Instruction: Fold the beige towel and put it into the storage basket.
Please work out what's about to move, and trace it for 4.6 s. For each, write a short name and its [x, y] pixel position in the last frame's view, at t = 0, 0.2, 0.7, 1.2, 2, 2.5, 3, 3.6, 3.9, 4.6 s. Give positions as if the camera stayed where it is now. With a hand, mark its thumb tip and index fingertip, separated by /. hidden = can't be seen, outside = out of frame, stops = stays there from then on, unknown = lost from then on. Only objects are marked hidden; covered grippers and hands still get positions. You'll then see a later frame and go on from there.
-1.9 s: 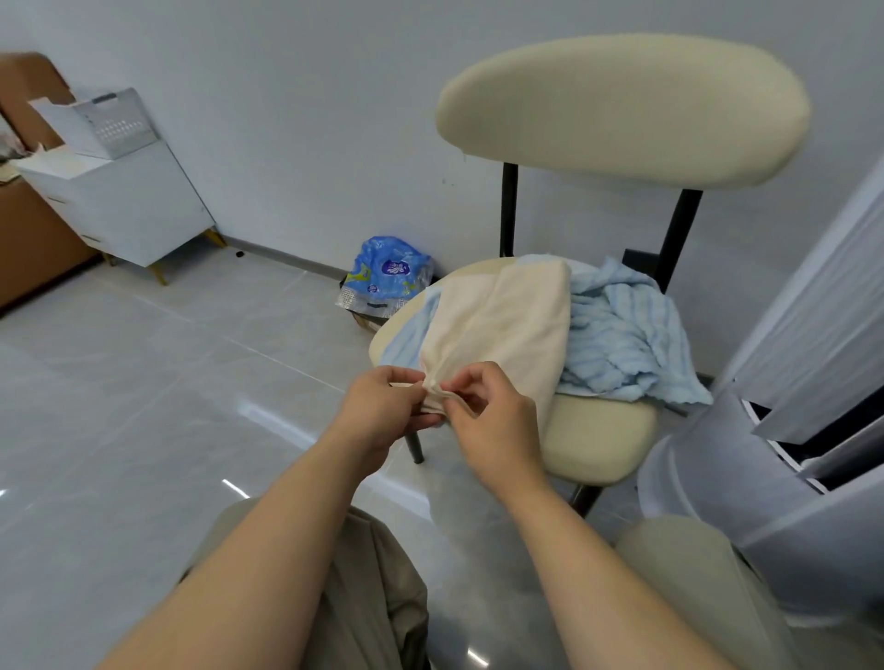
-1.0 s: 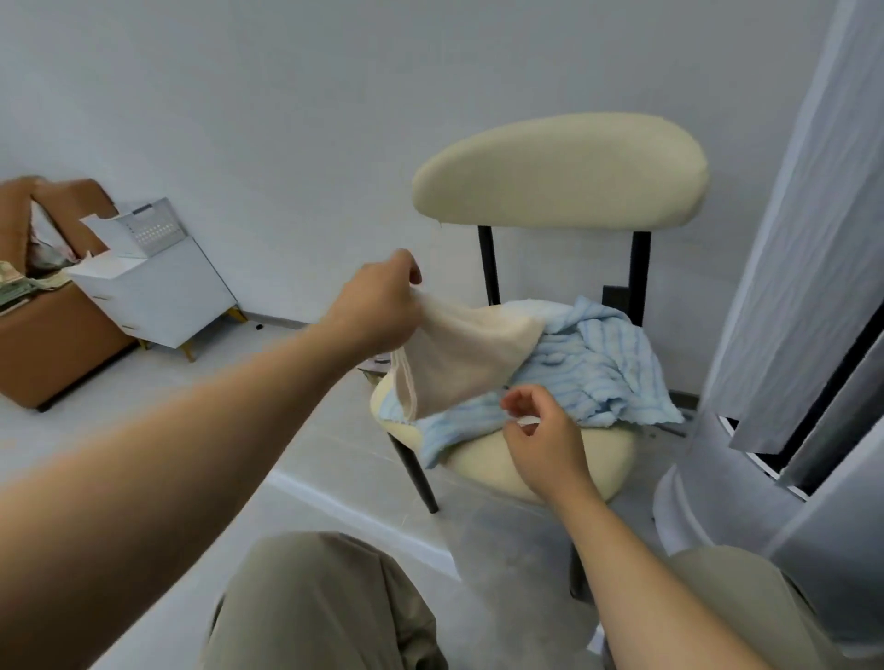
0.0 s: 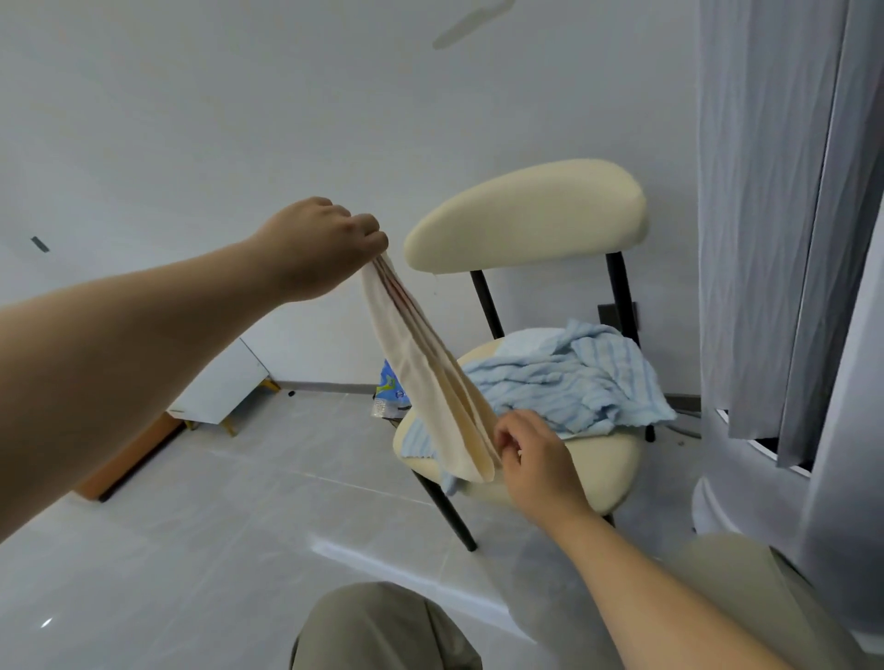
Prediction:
beige towel: [431, 376] [438, 376] [440, 377] [424, 367] [488, 396] [482, 320] [513, 408] [519, 411] [519, 412] [518, 403]
left hand: [343, 239]/[362, 241] [349, 238]/[369, 240] [342, 244]/[368, 250] [285, 285]/[319, 288] [347, 372]/[359, 375] [387, 331]/[388, 335] [425, 448]/[426, 424] [436, 404]/[441, 393] [437, 414]/[443, 384] [431, 402]/[429, 370]
right hand: [509, 445]/[500, 447] [516, 434]/[497, 425] [492, 449]/[507, 420] [529, 369]/[564, 396] [607, 318]/[605, 325] [586, 282]/[580, 285] [623, 419]/[620, 390] [591, 363]/[592, 367] [595, 361]/[586, 350] [606, 351]/[605, 325]

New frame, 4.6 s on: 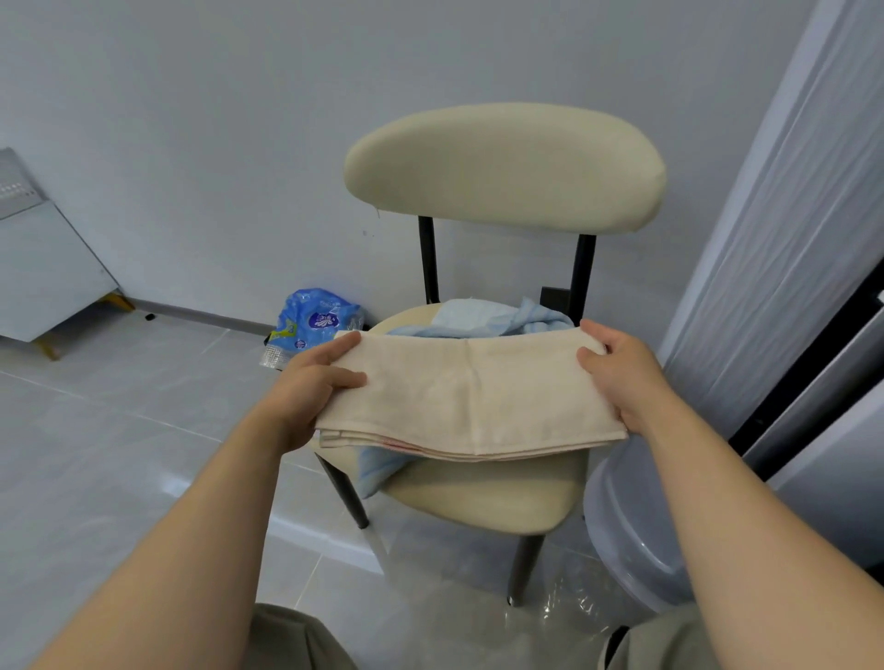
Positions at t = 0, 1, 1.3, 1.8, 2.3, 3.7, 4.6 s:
beige towel: [472, 397] [460, 409] [447, 420] [468, 436] [472, 425] outside outside
left hand: [363, 381]/[364, 337] [449, 357]/[440, 293] [483, 377]/[445, 302] [409, 416]/[439, 356] [437, 381]/[437, 389] outside outside
right hand: [582, 351]/[583, 319] [462, 359]/[468, 297] [479, 356]/[474, 310] [496, 396]/[502, 375] [512, 353]/[514, 365] outside outside

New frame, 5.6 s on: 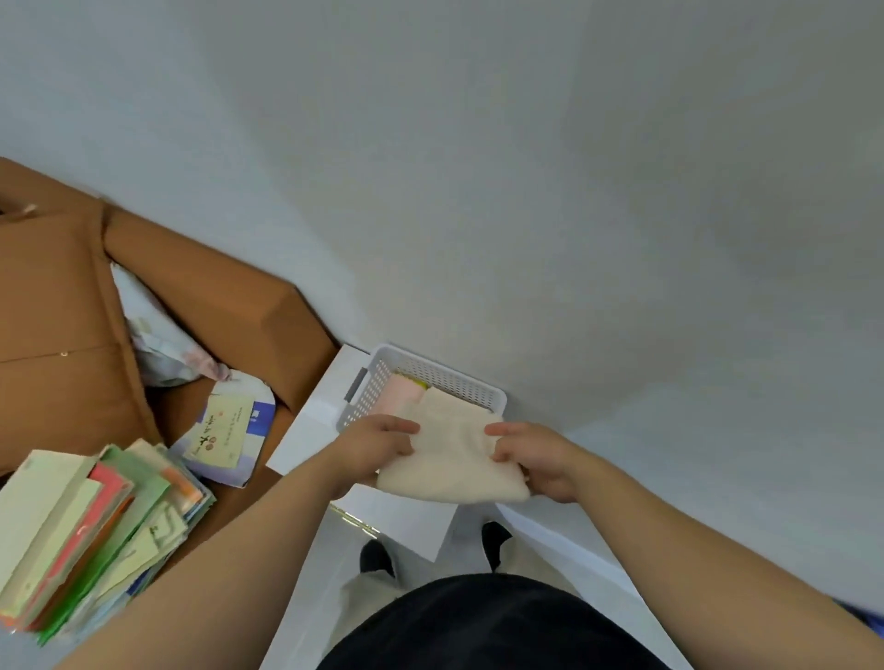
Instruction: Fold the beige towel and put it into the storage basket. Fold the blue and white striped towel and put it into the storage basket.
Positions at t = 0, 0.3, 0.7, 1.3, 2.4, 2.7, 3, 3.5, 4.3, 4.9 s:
beige towel: [452, 453] [418, 416] [418, 417] [440, 424] [442, 434] [442, 434] [442, 434] [442, 434] [442, 434] hidden
left hand: [408, 443]/[424, 428] [379, 406]/[399, 388] [377, 418]/[403, 390] [408, 433]/[429, 406] [416, 420]/[440, 397] [403, 432]/[432, 396] [376, 427]/[387, 405] [506, 490]/[508, 465] outside unknown
right hand: [497, 459]/[482, 435] [457, 435]/[449, 405] [450, 439]/[451, 409] [452, 445]/[468, 425] [465, 439]/[475, 416] [452, 450]/[467, 421] [444, 473]/[459, 455] [565, 522]/[586, 506] unknown

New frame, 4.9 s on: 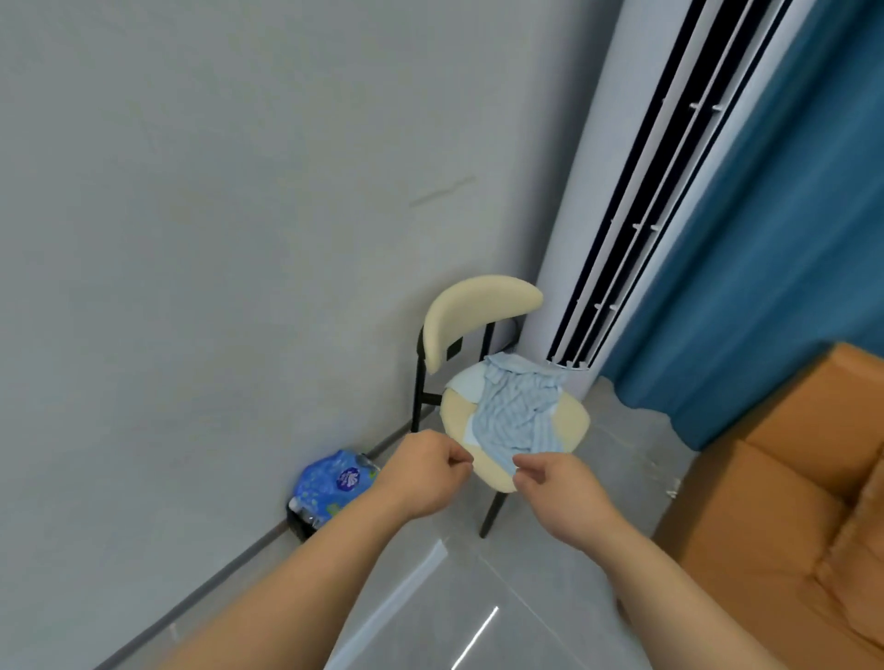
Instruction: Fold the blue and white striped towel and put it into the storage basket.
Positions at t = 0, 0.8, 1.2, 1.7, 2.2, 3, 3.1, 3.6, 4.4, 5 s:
blue and white striped towel: [517, 407] [517, 407] [517, 407] [517, 407] [517, 407] [544, 390] [552, 387] [570, 396] [565, 360] [586, 334]
left hand: [469, 460]/[473, 462] [586, 332]/[597, 332] [601, 291]/[607, 297] [599, 338]/[596, 338] [569, 427]/[558, 427] [586, 377]/[585, 372] [601, 368]/[607, 359] [635, 367]/[613, 350] [611, 348]/[618, 348] [632, 362]/[642, 348]
right hand: [520, 475]/[515, 466] [630, 314]/[617, 315] [640, 279]/[636, 288] [618, 312]/[604, 313] [595, 386]/[587, 388] [614, 381]/[597, 371] [612, 381]/[595, 360] [616, 342]/[614, 343] [627, 316]/[623, 314] [639, 284]/[634, 288]

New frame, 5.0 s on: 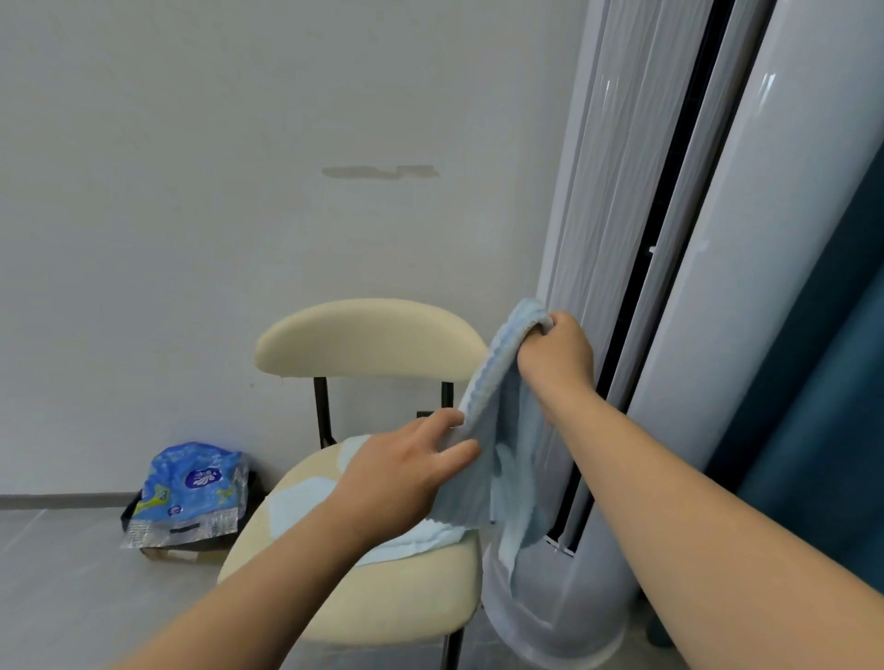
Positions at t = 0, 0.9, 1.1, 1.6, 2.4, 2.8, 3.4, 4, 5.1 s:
blue and white striped towel: [495, 435] [495, 456] [476, 448] [488, 475] [491, 473] [490, 478] [488, 472] [475, 482] [427, 460]
left hand: [426, 473]/[460, 452] [513, 483]/[487, 494] [450, 451]/[444, 476] [418, 455]/[442, 446] [396, 440]/[364, 452] [387, 437]/[345, 445] [379, 422]/[367, 433] [379, 414]/[358, 417] [353, 343]/[361, 340]
right hand: [540, 329]/[532, 337] [497, 349]/[521, 318] [540, 347]/[541, 345] [578, 368]/[574, 369] [621, 375]/[614, 375] [628, 386]/[623, 382] [627, 383]/[621, 386] [634, 415]/[633, 409] [557, 478]/[565, 471]

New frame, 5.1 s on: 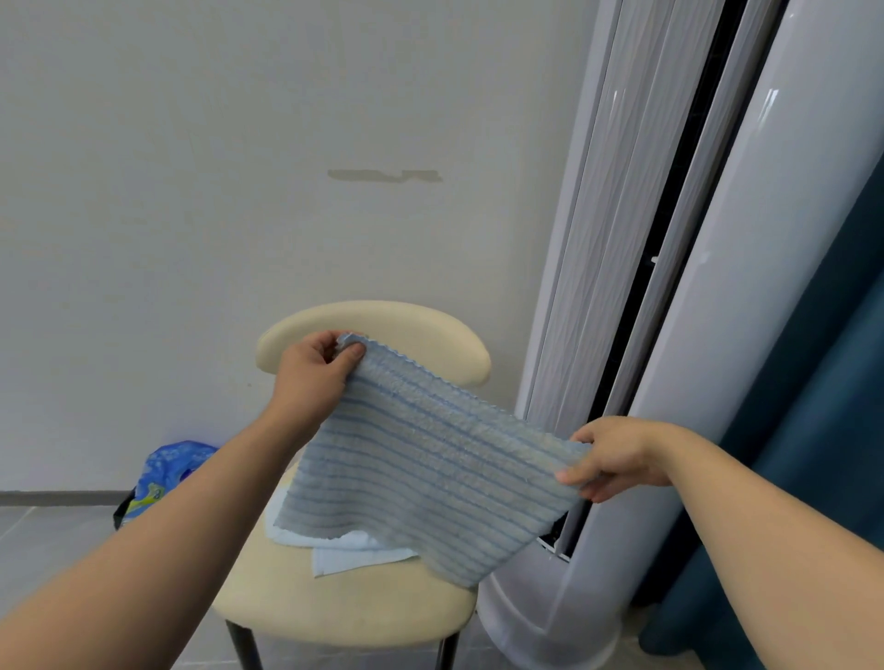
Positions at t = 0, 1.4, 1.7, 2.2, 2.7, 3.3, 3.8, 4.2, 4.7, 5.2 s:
blue and white striped towel: [428, 463] [439, 485] [447, 470] [446, 455] [447, 444] [418, 429] [383, 401] [368, 489] [354, 557] [357, 566]
left hand: [359, 345]/[367, 342] [417, 423]/[427, 393] [379, 435]/[399, 424] [342, 421]/[361, 423] [347, 382]/[340, 386] [298, 348]/[298, 355] [282, 336]/[285, 337] [254, 473]/[254, 475] [233, 605]/[223, 611] [258, 548]/[256, 555]
right hand: [559, 484]/[566, 476] [493, 339]/[496, 348] [523, 333]/[521, 329] [537, 341]/[531, 342] [568, 339]/[568, 344] [540, 362]/[535, 364] [499, 365]/[499, 367] [500, 488]/[495, 496] [505, 595]/[502, 605] [477, 541]/[482, 556]

